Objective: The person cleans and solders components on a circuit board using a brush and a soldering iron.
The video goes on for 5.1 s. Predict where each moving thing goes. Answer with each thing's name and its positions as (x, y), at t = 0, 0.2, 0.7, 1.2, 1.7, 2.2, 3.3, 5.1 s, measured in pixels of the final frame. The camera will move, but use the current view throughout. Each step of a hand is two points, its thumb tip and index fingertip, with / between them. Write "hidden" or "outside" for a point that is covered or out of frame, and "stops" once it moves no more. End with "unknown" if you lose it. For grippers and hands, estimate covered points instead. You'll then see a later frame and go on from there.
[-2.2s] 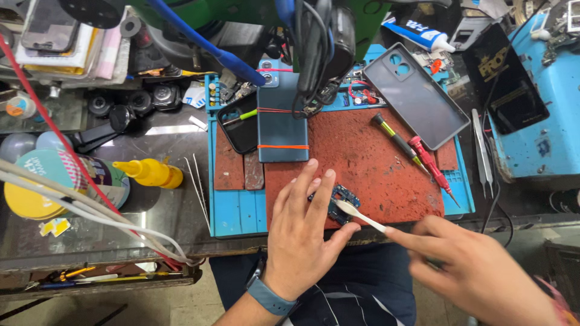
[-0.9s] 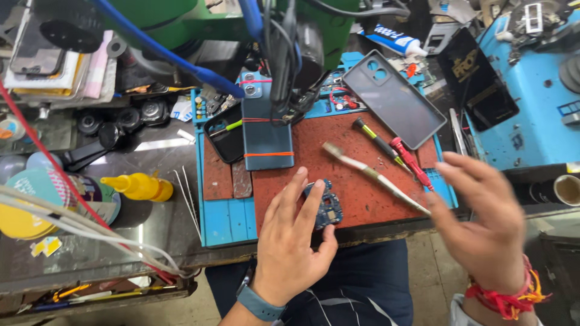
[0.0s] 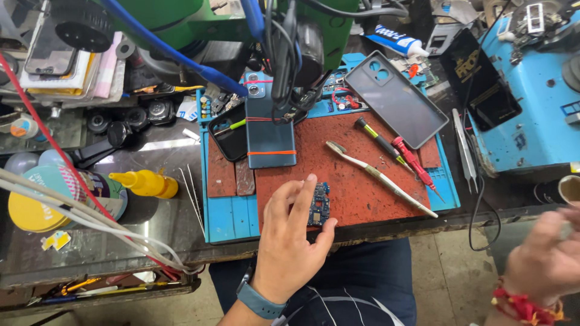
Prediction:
small blue circuit board: (319, 205) (320, 203) (317, 195) (314, 216) (318, 215) (318, 205) (318, 206) (313, 211)
white toothbrush: (380, 177) (380, 177) (380, 177) (387, 178) (394, 225) (364, 239) (366, 240) (367, 166)
left hand: (331, 223)/(311, 175) (323, 224)/(313, 179) (318, 222)/(320, 192) (297, 202)/(304, 184) (310, 233)/(304, 197) (329, 229)/(300, 193) (319, 229)/(296, 200) (328, 237)/(287, 196)
right hand: (549, 217)/(558, 207) (474, 217)/(489, 209) (411, 216)/(421, 197) (412, 205)/(417, 185) (419, 256)/(412, 228) (389, 276)/(373, 241) (395, 278)/(377, 240) outside

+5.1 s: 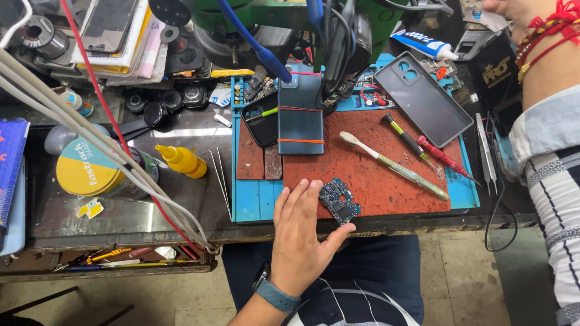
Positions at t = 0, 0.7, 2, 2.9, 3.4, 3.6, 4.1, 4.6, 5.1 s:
green-handled soldering iron: hidden (495, 123) (420, 216) (420, 215) (422, 213) (421, 213) (420, 215) (426, 214) (436, 220)
left hand: (351, 229)/(316, 184) (350, 223)/(316, 180) (354, 216)/(339, 190) stops
right hand: outside (514, 132)/(508, 138) (395, 215)/(411, 211) (394, 214)/(409, 212) (397, 212)/(413, 209) (395, 211)/(411, 209) (395, 213)/(411, 211) (399, 212)/(416, 211) (409, 218)/(425, 218)

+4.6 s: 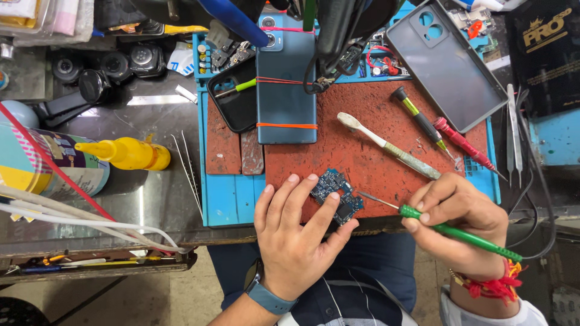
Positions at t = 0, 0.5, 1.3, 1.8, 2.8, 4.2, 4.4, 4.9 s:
green-handled soldering iron: (440, 227) (452, 235) (435, 226) (435, 227) (432, 226) hidden (436, 226) (437, 227)
right hand: (407, 221)/(428, 224) (418, 228)/(439, 232) (405, 222)/(421, 223) (404, 223)/(423, 225) (403, 222)/(419, 223) unknown

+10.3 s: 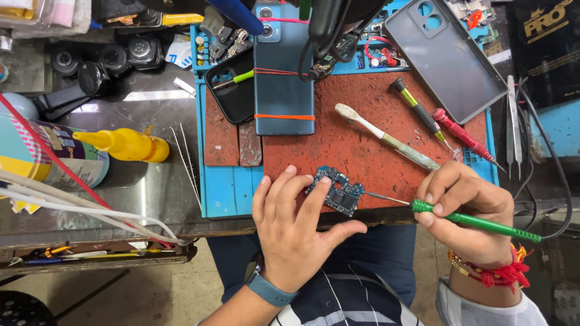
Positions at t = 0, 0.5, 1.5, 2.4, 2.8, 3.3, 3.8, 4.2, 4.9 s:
green-handled soldering iron: (454, 217) (459, 215) (455, 228) stops
left hand: (363, 224)/(325, 180) (340, 215)/(334, 199) (347, 212)/(329, 208) stops
right hand: (422, 215)/(441, 215) (428, 213)/(445, 215) (419, 225)/(440, 226) (419, 225)/(441, 227) (416, 230)/(440, 233) stops

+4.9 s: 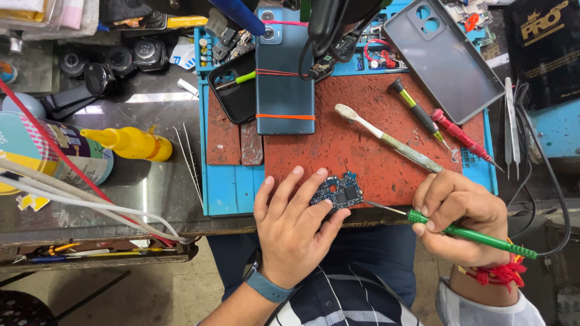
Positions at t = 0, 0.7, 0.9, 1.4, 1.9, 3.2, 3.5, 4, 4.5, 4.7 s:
white toothbrush: (391, 140) (391, 140) (391, 140) (391, 140) (391, 140) (387, 207) (387, 211) (411, 212) (393, 215) (406, 218)
green-handled soldering iron: (450, 229) (448, 226) (459, 213) outside hidden hidden hidden hidden hidden hidden
left hand: (347, 212)/(328, 207) (345, 212)/(328, 207) (347, 212)/(328, 206) (323, 218)/(327, 202) (323, 221)/(325, 204) (327, 211)/(316, 162) (325, 212)/(315, 158) (328, 211)/(319, 161) stops
right hand: (415, 227)/(439, 232) (412, 224)/(435, 226) (427, 215)/(449, 212) outside outside (415, 238)/(391, 202) (416, 240)/(395, 207) (440, 242)/(415, 208) (417, 244)/(398, 214) (430, 245)/(406, 212)

